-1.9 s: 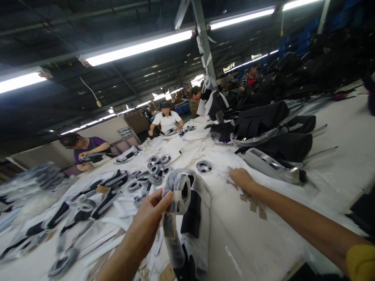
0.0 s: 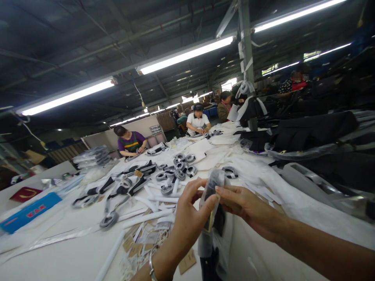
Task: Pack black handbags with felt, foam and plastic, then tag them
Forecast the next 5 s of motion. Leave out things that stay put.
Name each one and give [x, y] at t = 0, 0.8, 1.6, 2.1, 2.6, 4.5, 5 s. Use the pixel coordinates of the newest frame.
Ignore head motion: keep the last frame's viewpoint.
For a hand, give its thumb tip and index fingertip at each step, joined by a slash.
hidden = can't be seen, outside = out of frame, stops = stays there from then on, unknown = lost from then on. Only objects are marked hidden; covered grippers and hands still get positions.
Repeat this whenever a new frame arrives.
black handbag with coiled plastic-wrapped strap: [214, 234] [214, 234] [213, 231] [224, 230] [233, 226] [233, 218] [227, 224]
brown and white cardboard strip: [215, 195] [210, 191] [202, 188] hidden hidden [212, 194] [220, 196]
right hand: [216, 186]/[207, 192] [212, 190]/[206, 193] [218, 193]/[208, 187] [215, 190]/[216, 196] [217, 193]/[218, 199] unknown

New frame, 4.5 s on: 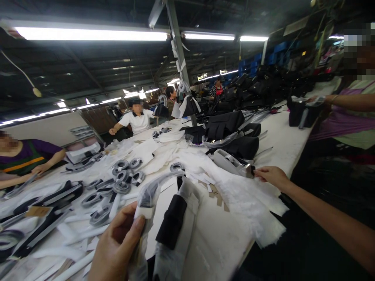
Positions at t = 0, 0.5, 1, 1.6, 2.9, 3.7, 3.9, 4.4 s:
black handbag with coiled plastic-wrapped strap: [170, 230] [163, 242] [157, 253] [160, 248] [167, 223] [170, 244] stops
brown and white cardboard strip: [145, 212] [161, 205] [163, 206] [161, 209] [182, 190] [187, 220] stops
piece of clear tape: hidden [181, 207] [156, 216] [158, 215] hidden hidden hidden hidden
brown hang tag with string: outside outside outside outside outside outside outside [125, 270]
left hand: [148, 212]/[142, 203] [154, 214]/[152, 205] [155, 222]/[153, 210] [152, 221]/[157, 208] outside/[141, 276] [127, 278]/outside [102, 263]/[102, 268] [88, 229]/[93, 232]

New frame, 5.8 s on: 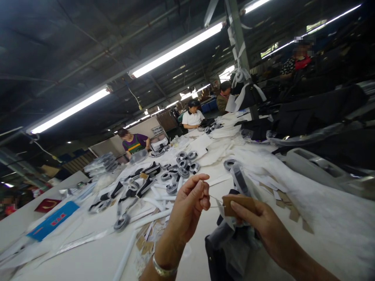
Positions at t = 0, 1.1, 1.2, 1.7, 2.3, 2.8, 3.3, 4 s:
black handbag with coiled plastic-wrapped strap: [234, 230] [234, 230] [234, 230] [228, 231] [230, 223] [225, 224] stops
brown and white cardboard strip: [246, 214] [246, 214] [246, 214] [247, 215] [246, 211] [243, 213] [236, 219] hidden
brown hang tag with string: [237, 206] [270, 264] outside [239, 259] [236, 256] [234, 260] [222, 248] [209, 230]
left hand: [203, 183]/[207, 177] [213, 209]/[215, 203] [214, 215]/[216, 213] [221, 224]/[227, 214] [223, 226]/[223, 215] [210, 221]/[212, 215] [202, 227]/[202, 209] [206, 224]/[204, 205]
right hand: [230, 202]/[225, 200] [254, 239]/[251, 245] [254, 247]/[258, 259] [226, 230]/[231, 244] [223, 230]/[224, 246] [223, 235]/[221, 236] [242, 260]/[229, 242] [219, 225]/[216, 214]

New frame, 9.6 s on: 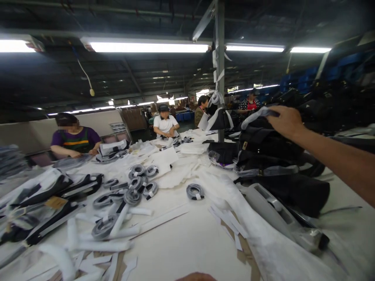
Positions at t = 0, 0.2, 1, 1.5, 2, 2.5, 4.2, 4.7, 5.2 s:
black handbag with gold clasp: [270, 148] [277, 170] outside outside outside stops
white felt sheet: [179, 176] [179, 176] [179, 176] [179, 176] [179, 176] [179, 176] [179, 176] [172, 177] outside
right hand: [267, 112]/[268, 111] [289, 55]/[267, 70] [176, 206]/[179, 204] outside outside outside [176, 189]/[173, 183] [182, 176]/[181, 176] outside

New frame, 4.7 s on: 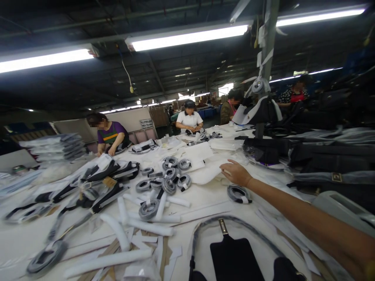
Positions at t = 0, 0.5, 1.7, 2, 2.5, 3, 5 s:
white felt sheet: [210, 171] outside outside outside outside outside outside
right hand: [223, 171]/[221, 171] outside outside outside outside outside unknown

